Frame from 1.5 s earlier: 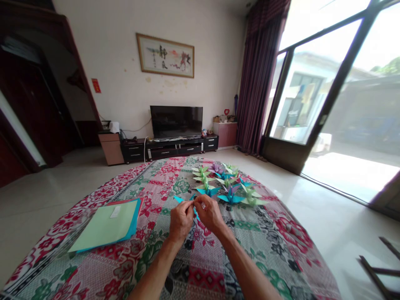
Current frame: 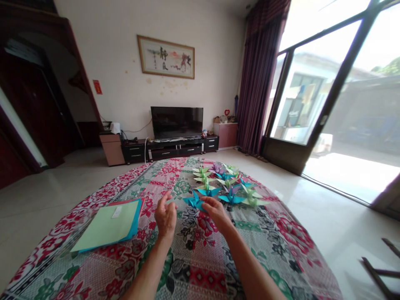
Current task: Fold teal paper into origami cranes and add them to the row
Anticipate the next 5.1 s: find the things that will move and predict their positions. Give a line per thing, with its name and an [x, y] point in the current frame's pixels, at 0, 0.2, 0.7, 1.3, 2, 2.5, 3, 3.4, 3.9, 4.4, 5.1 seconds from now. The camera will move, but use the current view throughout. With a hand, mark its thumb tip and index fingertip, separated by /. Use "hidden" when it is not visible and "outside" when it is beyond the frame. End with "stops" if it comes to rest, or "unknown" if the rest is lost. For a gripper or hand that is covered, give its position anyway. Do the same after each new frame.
teal origami crane: [195, 203] [194, 206] [195, 206] [188, 192] [191, 182] stops
left hand: [173, 203]/[171, 192] [176, 201]/[173, 198] [186, 204]/[186, 201] [178, 194]/[178, 190] [184, 184]/[184, 180] [185, 183]/[185, 180] [187, 184]/[186, 180] [186, 185]/[186, 181] [184, 188]/[184, 183] [172, 208]/[175, 203] [132, 221]/[131, 216]
right hand: [202, 203]/[201, 200] [202, 205]/[200, 202] [206, 206]/[205, 202] [208, 202]/[209, 198] [199, 203]/[194, 200] [199, 203]/[194, 200] [199, 203]/[194, 199] [193, 208]/[187, 204] [190, 210]/[186, 207] [180, 219]/[174, 218] [140, 235]/[132, 226]

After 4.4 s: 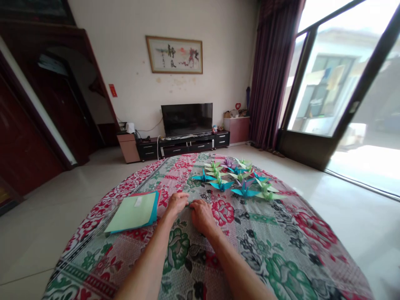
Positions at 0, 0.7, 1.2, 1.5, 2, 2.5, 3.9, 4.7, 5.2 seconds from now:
teal paper sheet: [154, 210] [154, 210] [154, 210] [154, 210] [154, 210] [152, 206] [153, 201] [169, 204] [186, 200]
left hand: [186, 200]/[189, 195] [151, 210]/[150, 206] [147, 208]/[150, 211] [142, 207]/[145, 207] [150, 211]/[149, 206] [147, 208]/[149, 207] [145, 209]/[146, 205] [149, 205]/[149, 207] [179, 203]/[177, 206]
right hand: [194, 210]/[189, 208] [159, 222]/[152, 214] [157, 225]/[153, 219] [158, 223]/[154, 217] [155, 222]/[153, 216] [157, 216]/[153, 212] [154, 208]/[154, 211] [188, 203]/[185, 204] [202, 202]/[200, 204]

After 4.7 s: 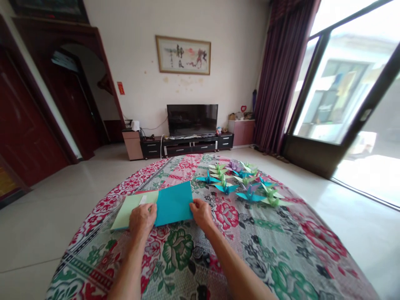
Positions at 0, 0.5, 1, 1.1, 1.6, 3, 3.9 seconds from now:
teal paper sheet: [174, 204] [191, 201] [198, 204] [199, 203] [202, 198] stops
left hand: [153, 204]/[153, 205] [184, 204]/[182, 206] [189, 205]/[188, 207] [190, 203]/[190, 204] [185, 193]/[184, 185] [185, 195]/[179, 201] [186, 198]/[182, 202]
right hand: [192, 204]/[189, 205] [207, 204]/[205, 206] [213, 202]/[208, 201] [214, 201]/[209, 200] [216, 199]/[213, 197] stops

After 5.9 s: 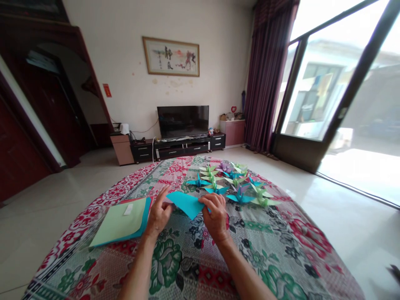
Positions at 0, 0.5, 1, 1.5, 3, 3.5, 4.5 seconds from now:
teal paper sheet: [188, 203] [184, 213] [190, 219] [188, 216] [196, 211] [191, 211] [191, 211]
right hand: [205, 204]/[199, 202] [199, 216]/[199, 196] [208, 219]/[199, 214] [207, 220]/[201, 218] [212, 216]/[206, 214] [200, 211]/[200, 209] [198, 208]/[198, 212]

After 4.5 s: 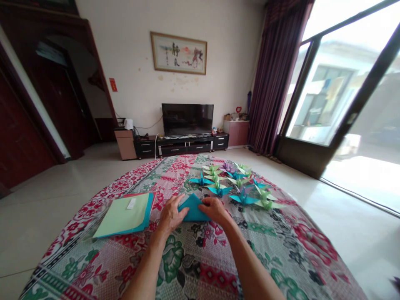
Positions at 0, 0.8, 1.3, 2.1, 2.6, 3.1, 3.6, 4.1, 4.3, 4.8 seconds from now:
teal paper sheet: [193, 209] [190, 211] [190, 206] [190, 205] [189, 204] [188, 204] [188, 204] [191, 214] [192, 214] [194, 199]
left hand: [186, 207]/[185, 195] [185, 199]/[186, 200] [182, 194]/[182, 199] [182, 194]/[182, 198] [180, 194]/[180, 195] [179, 194]/[179, 193] [183, 195]/[183, 195] [192, 200]/[195, 201] [191, 202]/[192, 196] [183, 199]/[181, 194]
right hand: [200, 206]/[201, 210] [202, 211]/[201, 210] [207, 204]/[204, 194] [205, 201]/[203, 200] [205, 200]/[205, 205] [211, 199]/[206, 204] [210, 195]/[207, 188] [196, 205]/[192, 205] [198, 202]/[197, 206] [204, 194]/[201, 193]

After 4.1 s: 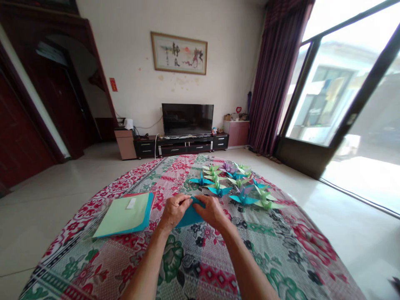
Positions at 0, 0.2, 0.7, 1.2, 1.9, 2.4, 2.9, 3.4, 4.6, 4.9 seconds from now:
teal paper sheet: [191, 214] [192, 213] [194, 199] [195, 199] [196, 198] [195, 200] [195, 201] [194, 201] [199, 195] [199, 194]
left hand: [192, 200]/[194, 200] [191, 201]/[191, 196] [183, 199]/[180, 194] [182, 198]/[180, 195] [174, 194]/[173, 195] [190, 198]/[188, 201] [182, 195]/[180, 199] [172, 191]/[175, 196] [204, 208]/[202, 214] [208, 213]/[207, 219]
right hand: [196, 205]/[192, 205] [198, 202]/[197, 206] [204, 194]/[201, 193] [206, 193]/[204, 192] [206, 192]/[203, 193] [203, 193]/[200, 192] [203, 194]/[200, 194] [202, 194]/[199, 194] [208, 190]/[205, 191] [208, 190]/[205, 191]

